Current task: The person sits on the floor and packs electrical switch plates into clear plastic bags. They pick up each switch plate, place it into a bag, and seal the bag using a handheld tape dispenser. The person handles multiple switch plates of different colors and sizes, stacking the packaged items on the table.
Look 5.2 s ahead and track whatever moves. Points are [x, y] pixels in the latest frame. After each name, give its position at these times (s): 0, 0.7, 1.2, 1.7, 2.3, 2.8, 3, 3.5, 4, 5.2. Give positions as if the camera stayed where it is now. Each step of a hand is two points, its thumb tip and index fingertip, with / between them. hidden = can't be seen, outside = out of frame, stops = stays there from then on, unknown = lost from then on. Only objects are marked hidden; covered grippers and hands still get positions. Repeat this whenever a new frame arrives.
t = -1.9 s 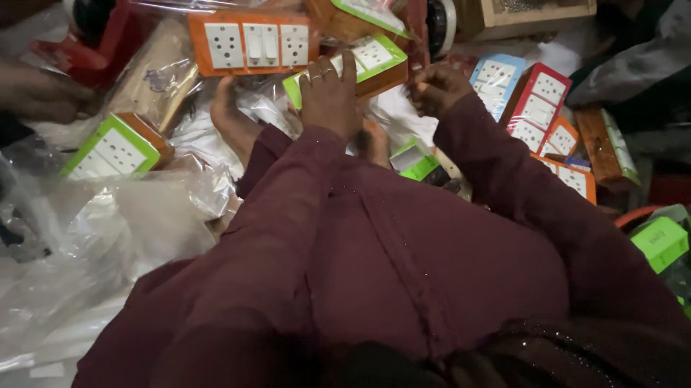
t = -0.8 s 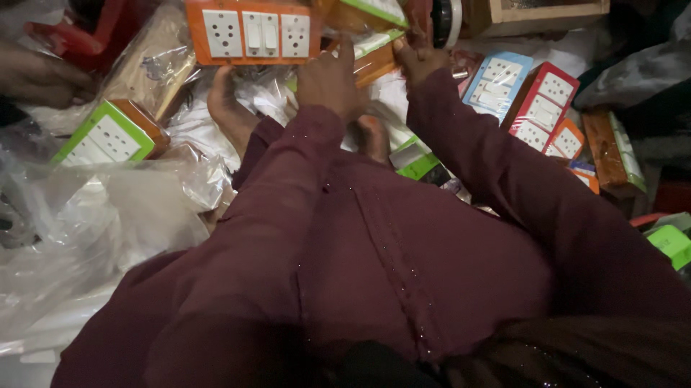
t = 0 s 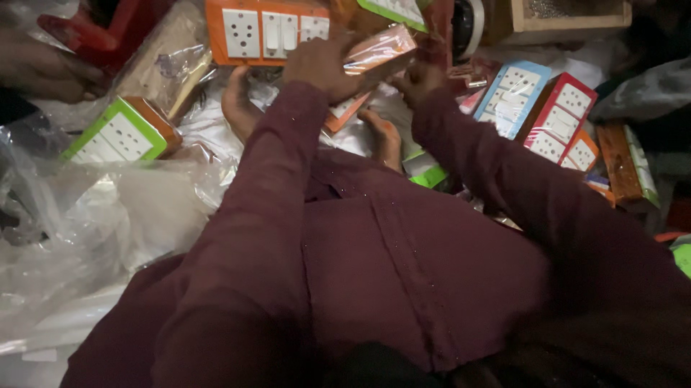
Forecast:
green-faced wooden switch box in clear plastic: [361, 61] [374, 67] [374, 71] [386, 70] [388, 65] [388, 64] [388, 62] [378, 46] [381, 54] [401, 57]
left hand: [375, 81]/[357, 33] [377, 87]/[367, 35] [361, 105]/[339, 59] [367, 103]/[345, 51] [368, 100]/[344, 51] [373, 101]/[346, 49] [375, 99]/[350, 54] [368, 86]/[352, 54] [366, 96]/[350, 49] [380, 97]/[356, 45]
right hand: [386, 76]/[402, 85] [487, 33]/[483, 9] [471, 86]/[467, 74] [490, 87]/[494, 73] [491, 111]/[486, 103] [414, 76]/[408, 76] [398, 57]/[401, 75] [388, 46]/[402, 77] [461, 67]/[463, 69] [479, 124]/[488, 121]

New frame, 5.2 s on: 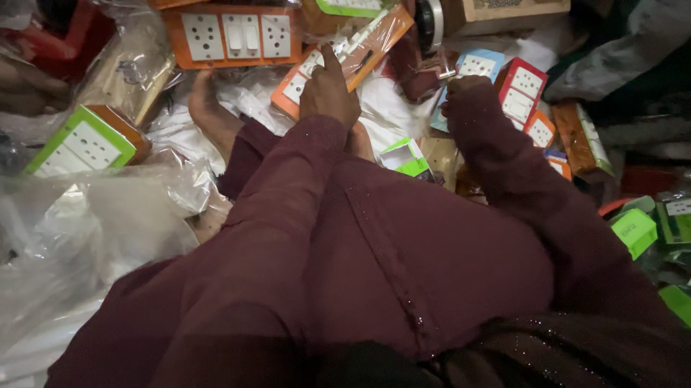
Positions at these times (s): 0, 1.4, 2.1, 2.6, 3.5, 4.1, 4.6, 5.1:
green-faced wooden switch box in clear plastic: [364, 53] [360, 44] [349, 58] [343, 81] [452, 48] [514, 75] [552, 92] [552, 92]
green-faced wooden switch box in clear plastic: [345, 8] [345, 8] [345, 8] [345, 8] [345, 8] [345, 8] outside outside
left hand: [348, 92]/[320, 43] [351, 79]/[309, 14] [317, 79]/[325, 9] [281, 90]/[284, 39] [264, 79]/[258, 55] [283, 139]/[266, 105] [327, 193]/[310, 151] [319, 171]/[298, 138]
right hand: [444, 112]/[452, 109] [345, 69]/[357, 88] [386, 87]/[397, 92] [359, 120]/[359, 64] [412, 70]/outside [539, 131]/[551, 115] [352, 73]/[336, 22] outside

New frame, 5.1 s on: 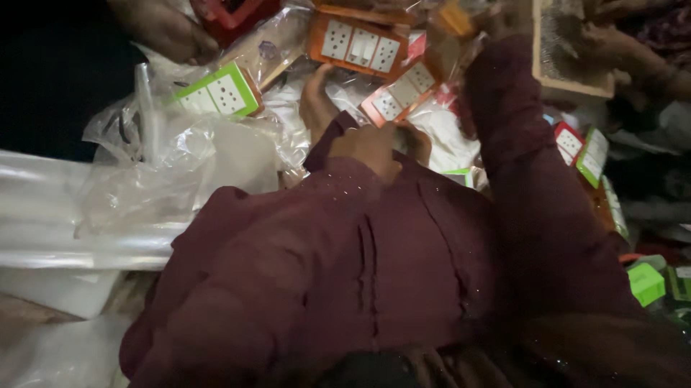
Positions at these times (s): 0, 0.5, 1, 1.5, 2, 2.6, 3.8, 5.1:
green-faced wooden switch box in clear plastic: [453, 22] [417, 83] [360, 63] [358, 106] [361, 102] [399, 73] [392, 83] [385, 94]
left hand: [396, 167]/[385, 137] [416, 120]/[397, 61] [356, 95]/[338, 51] [345, 118]/[370, 75] [320, 113]/[303, 86] [338, 64]/[341, 52] [410, 93]/[420, 52] [400, 90]/[423, 40]
right hand: [469, 22]/outside [491, 13]/[480, 7] [398, 66]/[418, 20] [416, 67]/[411, 77] [418, 80]/[419, 65] [471, 57]/[472, 48] [474, 40]/[463, 44] [399, 76]/[397, 68]

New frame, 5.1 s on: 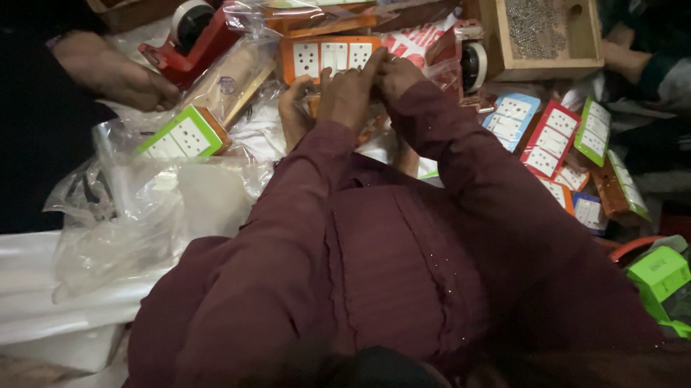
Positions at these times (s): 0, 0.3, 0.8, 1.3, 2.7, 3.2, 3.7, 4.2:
green-faced wooden switch box in clear plastic: [356, 106] [355, 97] [364, 96] [355, 84] [350, 80] [347, 79] [333, 82] [353, 77]
left hand: [370, 99]/[381, 46] [364, 101]/[383, 52] [370, 99]/[378, 59] [365, 79]/[374, 44] [356, 84]/[375, 55] [364, 89]/[382, 53] [303, 113]/[346, 61] [359, 71]/[360, 35]
right hand: [367, 85]/[364, 78] [377, 96]/[374, 84] [422, 79]/[412, 65] [386, 73]/[382, 65] [398, 78]/[393, 62] [380, 85]/[371, 77] [379, 89]/[373, 77] [380, 94]/[375, 87]

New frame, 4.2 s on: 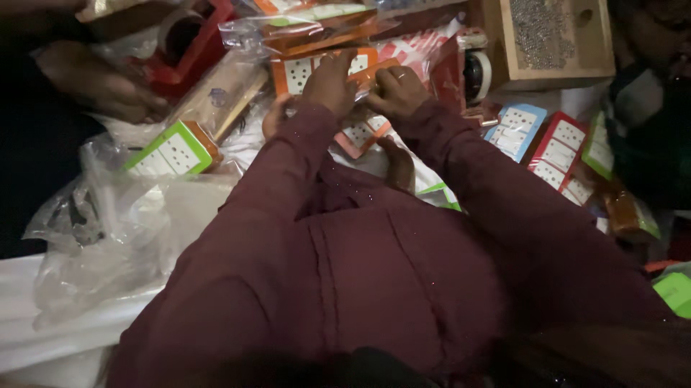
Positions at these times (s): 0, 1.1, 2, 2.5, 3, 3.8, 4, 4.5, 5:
green-faced wooden switch box in clear plastic: [350, 85] [357, 87] [375, 88] [380, 89] [380, 82] [374, 84] [375, 80] [394, 88] [386, 100]
left hand: [356, 79]/[357, 42] [358, 99]/[370, 39] [369, 113]/[379, 65] [369, 110]/[383, 55] [376, 101]/[385, 51] [371, 104]/[372, 43] [374, 103]/[376, 41] [386, 108]/[406, 63] [373, 123]/[378, 75]
right hand: [378, 103]/[373, 96] [480, 121]/[484, 120] [498, 127]/[501, 117] [480, 139]/[463, 129] [420, 88]/[417, 91] [386, 108]/[398, 111] [412, 107]/[426, 89] [458, 115]/[477, 87] [480, 102]/[468, 86]

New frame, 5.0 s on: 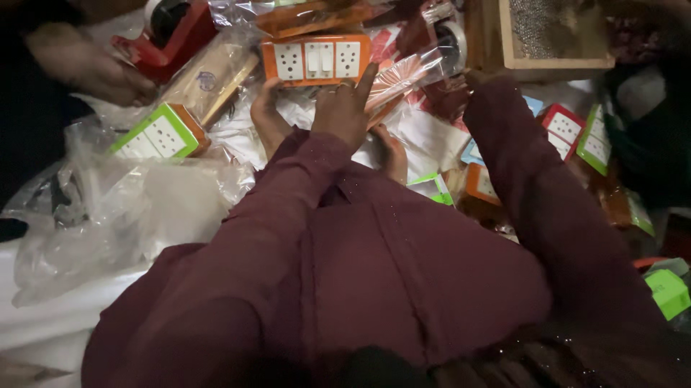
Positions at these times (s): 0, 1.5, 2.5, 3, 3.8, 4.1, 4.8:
green-faced wooden switch box in clear plastic: [378, 88] [375, 72] [374, 70] [369, 82] [365, 84] [364, 87] [376, 81]
left hand: [365, 112]/[370, 62] [351, 120]/[356, 66] [341, 101]/[342, 43] [328, 111]/[337, 48] [365, 91]/[350, 61] [370, 110]/[351, 70] [372, 110]/[361, 55]
right hand: [474, 92]/[461, 76] [374, 96]/[372, 102] [370, 118]/[383, 117] [425, 67]/[417, 47] [348, 94]/[370, 90] [343, 82]/[359, 94] [378, 102]/[376, 66]

